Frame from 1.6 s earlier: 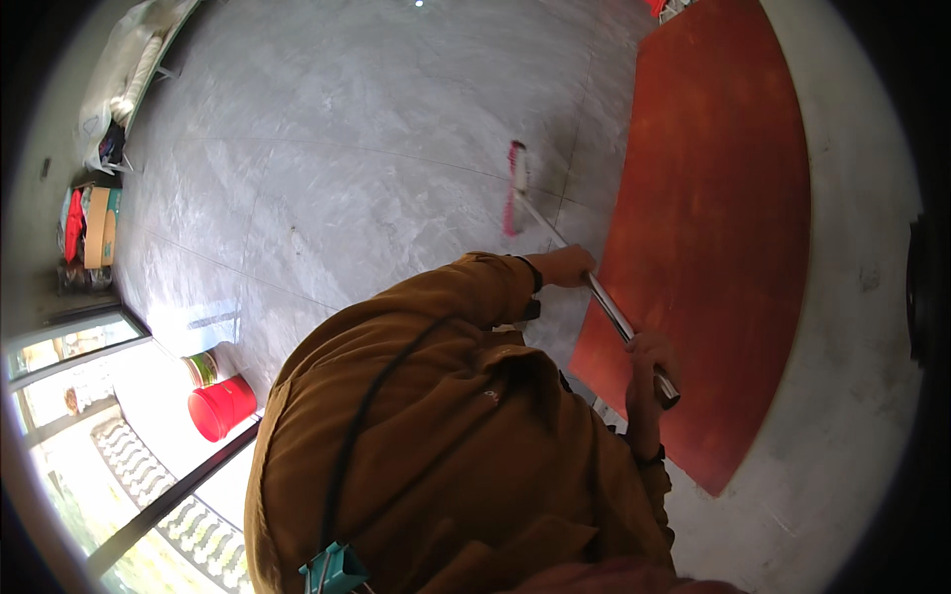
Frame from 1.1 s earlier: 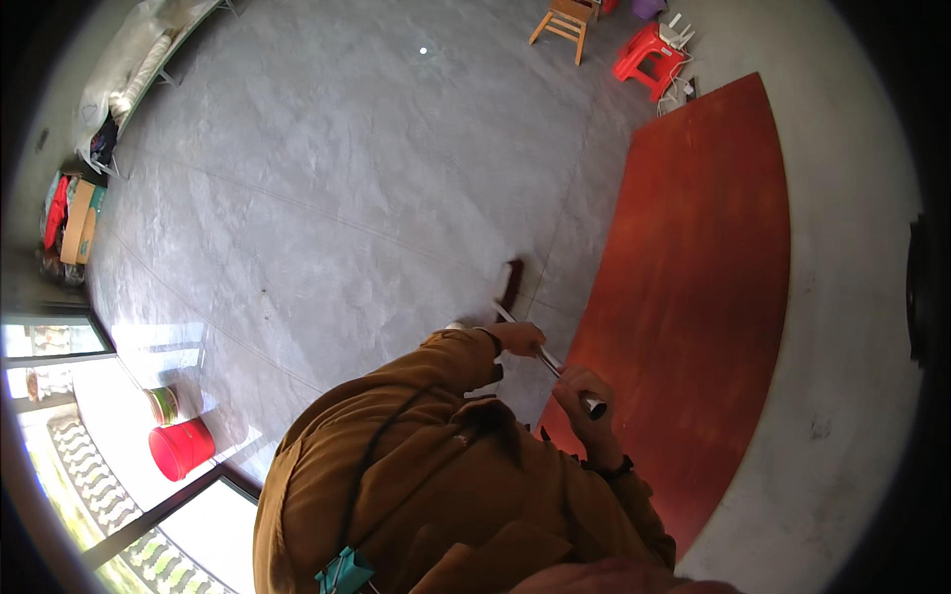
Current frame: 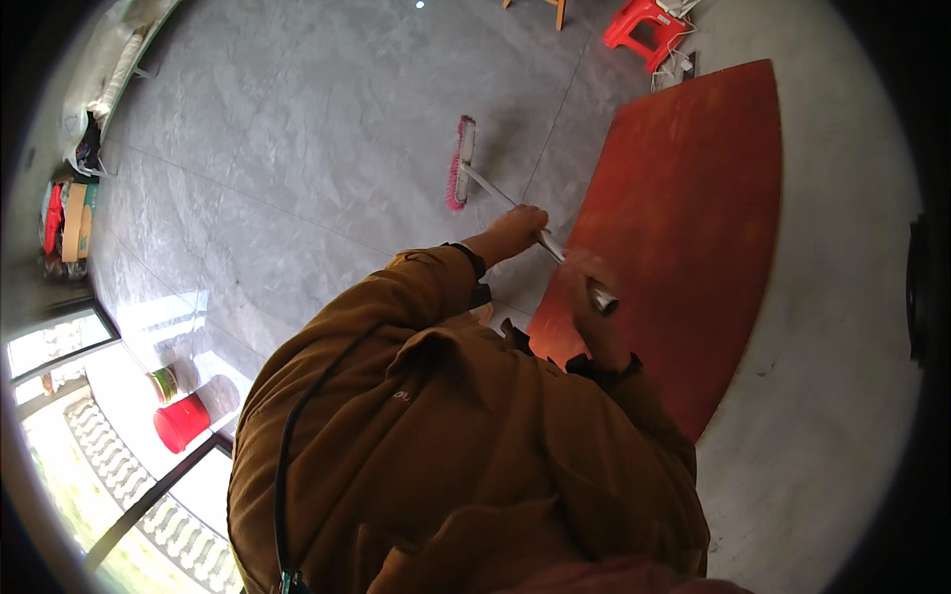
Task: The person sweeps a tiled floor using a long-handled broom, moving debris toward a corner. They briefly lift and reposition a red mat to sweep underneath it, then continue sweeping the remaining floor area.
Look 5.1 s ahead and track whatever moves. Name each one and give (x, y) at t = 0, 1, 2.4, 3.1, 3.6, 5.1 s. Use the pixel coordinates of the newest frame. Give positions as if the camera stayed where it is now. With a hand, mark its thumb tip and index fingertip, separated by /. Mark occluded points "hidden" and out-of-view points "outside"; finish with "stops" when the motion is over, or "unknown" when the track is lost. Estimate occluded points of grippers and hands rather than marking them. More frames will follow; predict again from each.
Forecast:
broom with pink bristles and metal handle: (505, 200) (599, 73) outside outside outside outside
left hand: (540, 236)/(539, 229) (626, 123)/(626, 120) outside outside outside outside
right hand: (565, 266)/(572, 274) (625, 61)/(634, 65) outside outside outside outside

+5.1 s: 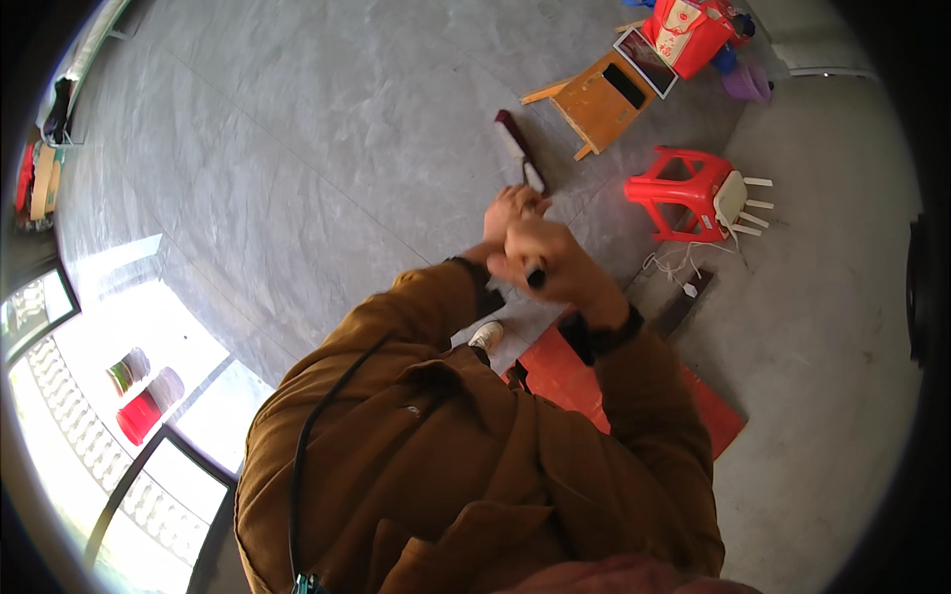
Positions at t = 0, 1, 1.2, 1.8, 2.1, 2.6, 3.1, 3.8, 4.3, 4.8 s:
broom with pink bristles and metal handle: (526, 177) (522, 201) (579, 259) (507, 224) (477, 182) (402, 320) (451, 227) (354, 406) (321, 413) (278, 437)
left hand: (547, 206)/(542, 202) (557, 246)/(549, 241) (596, 306)/(602, 302) (565, 263)/(561, 254) (555, 215)/(547, 208) (471, 281)/(467, 269) (454, 211)/(444, 208) (392, 334)/(385, 333) (335, 348)/(337, 348) (277, 349)/(274, 350)
right hand: (499, 261)/(530, 263) (612, 328)/(620, 336) (646, 372)/(650, 383) (604, 271)/(609, 281) (626, 278)/(627, 284) (513, 267)/(522, 268) (468, 269)/(485, 261) (385, 403)/(393, 396) (315, 433)/(319, 431) (276, 500)/(268, 492)

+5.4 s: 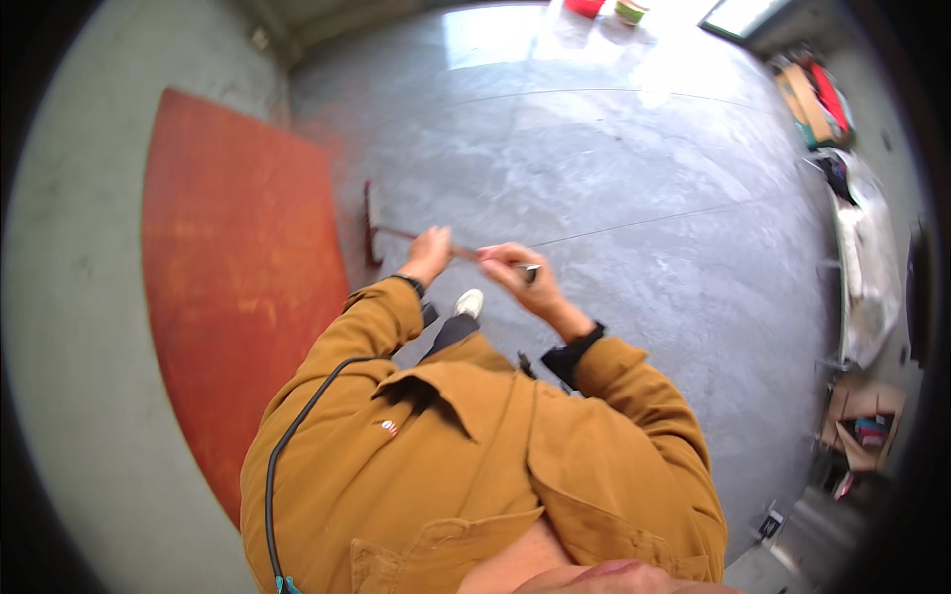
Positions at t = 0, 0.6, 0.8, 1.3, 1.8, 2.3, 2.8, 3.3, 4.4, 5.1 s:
broom with pink bristles and metal handle: (407, 236) (630, 301) (582, 232) (482, 151) (691, 299) (565, 215) (628, 257) (631, 179) (583, 94) outside
left hand: (457, 250)/(451, 242) (622, 315)/(621, 307) (610, 285)/(608, 278) (504, 183)/(504, 177) (680, 313)/(681, 309) (586, 261)/(586, 254) (633, 301)/(636, 296) (654, 234)/(655, 230) (610, 141)/(609, 142) (484, 27)/(484, 28)
right hand: (499, 268)/(497, 264) (625, 309)/(640, 314) (650, 300)/(666, 307) (538, 188)/(547, 193) (699, 302)/(709, 308) (685, 278)/(692, 285) (684, 308)/(695, 315) (729, 246)/(741, 247) (640, 104)/(631, 113) (534, 0)/(522, 6)

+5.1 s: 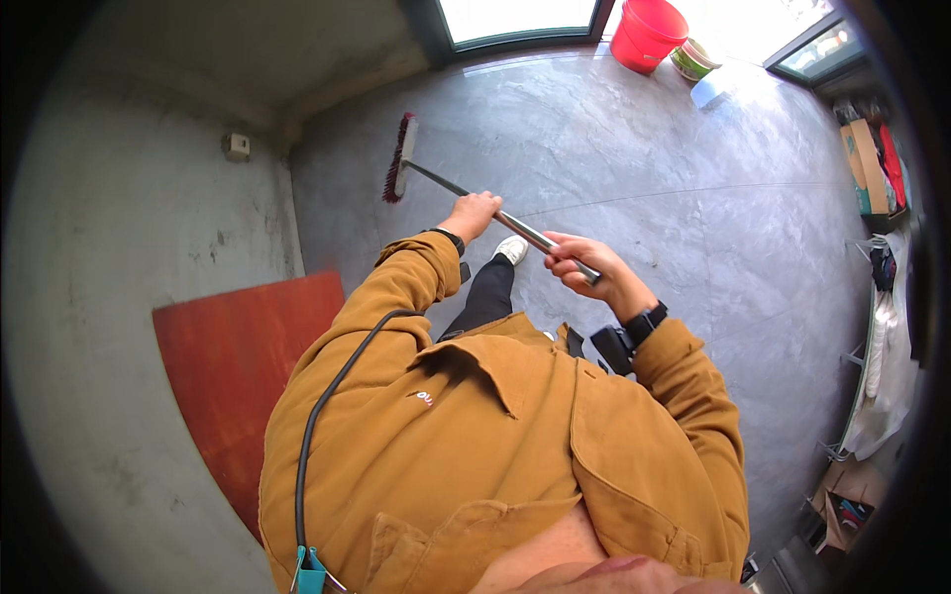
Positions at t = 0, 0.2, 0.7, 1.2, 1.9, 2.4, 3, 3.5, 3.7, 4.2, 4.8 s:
broom with pink bristles and metal handle: (455, 189) (470, 150) (631, 249) (606, 173) (726, 369) (710, 221) (760, 363) (707, 333) (704, 381) (732, 492) (698, 441)
left hand: (492, 211)/(493, 210) (498, 184)/(499, 182) (632, 317)/(636, 316) (606, 218)/(605, 215) (691, 405)/(693, 403) (681, 261)/(680, 257) (716, 391)/(720, 389) (681, 314)/(684, 307) (680, 361)/(684, 354) (699, 490)/(701, 488) (651, 449)/(654, 446)
right hand: (556, 251)/(540, 236) (548, 207)/(538, 198) (672, 368)/(659, 351) (661, 265)/(645, 254) (718, 466)/(713, 448) (734, 316)/(724, 301) (758, 433)/(745, 424) (734, 380)/(727, 361) (727, 425)/(722, 411) (706, 549)/(706, 530) (687, 523)/(683, 501)

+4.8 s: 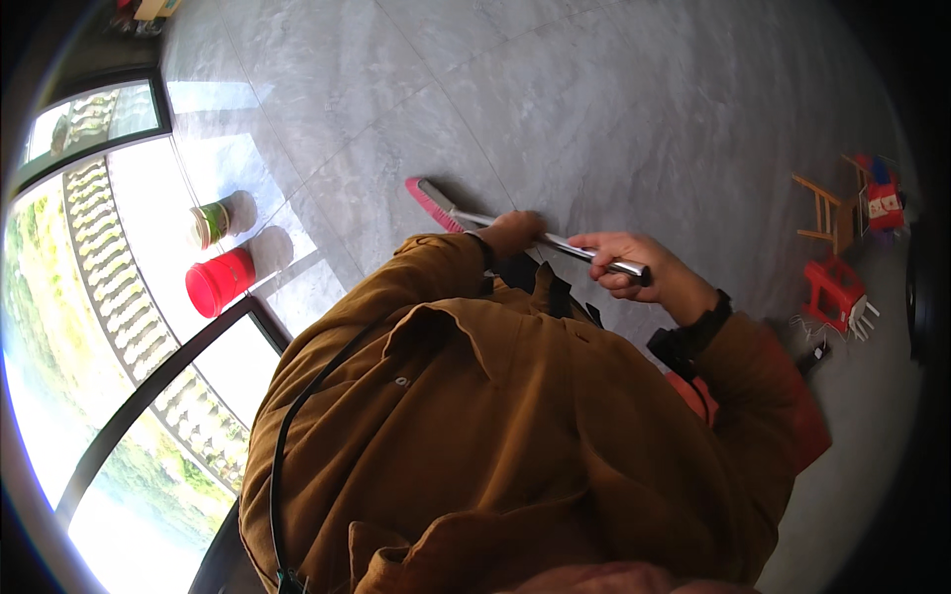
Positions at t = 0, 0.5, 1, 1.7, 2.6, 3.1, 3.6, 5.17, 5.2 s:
broom with pink bristles and metal handle: (484, 221) (564, 117) (318, 132) outside (531, 204) (596, 137) (689, 120) (857, 195) (857, 196)
left hand: (536, 243)/(535, 234) (597, 167)/(598, 158) (380, 142)/(375, 143) (529, 38)/(532, 34) (355, 99)/(356, 92) (387, 89)/(389, 83) (440, 119)/(439, 110) (570, 43)/(561, 38) (572, 52)/(562, 46)
right hand: (600, 263)/(573, 245) (642, 289)/(636, 222) (402, 112)/(399, 115) (485, 69)/(492, 63) (523, 325)/(520, 346) (601, 231)/(615, 245) (682, 218)/(682, 224) (848, 250)/(850, 249) (848, 243)/(850, 241)

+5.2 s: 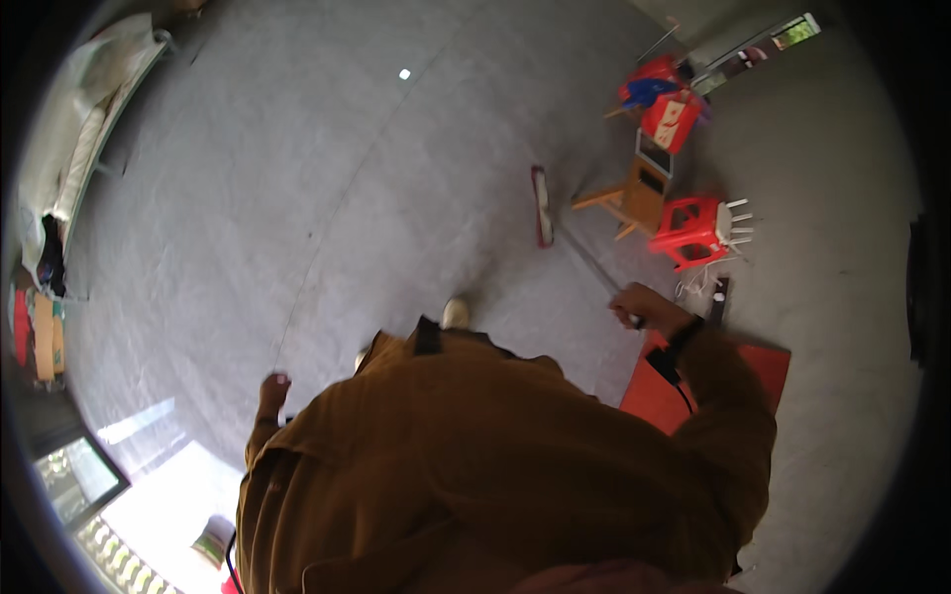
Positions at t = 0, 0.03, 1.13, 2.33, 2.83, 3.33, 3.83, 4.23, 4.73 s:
broom with pink bristles and metal handle: (585, 257) (590, 252) (538, 250) (434, 146) (441, 217) (463, 141) (468, 83) (413, 182) (308, 335)
left hand: (290, 380)/(284, 377) (296, 385)/(290, 382) (312, 336)/(308, 332) (357, 277)/(339, 253) (443, 250)/(432, 253) (455, 175)/(447, 175) (460, 105)/(452, 103) (416, 213)/(411, 218) (333, 344)/(326, 352)
right hand: (607, 329)/(610, 324) (606, 317)/(607, 312) (612, 269)/(601, 280) (558, 127)/(540, 141) (474, 136)/(465, 154) (482, 92)/(492, 96) (532, 60)/(534, 58) (465, 85)/(464, 94) (288, 278)/(297, 280)

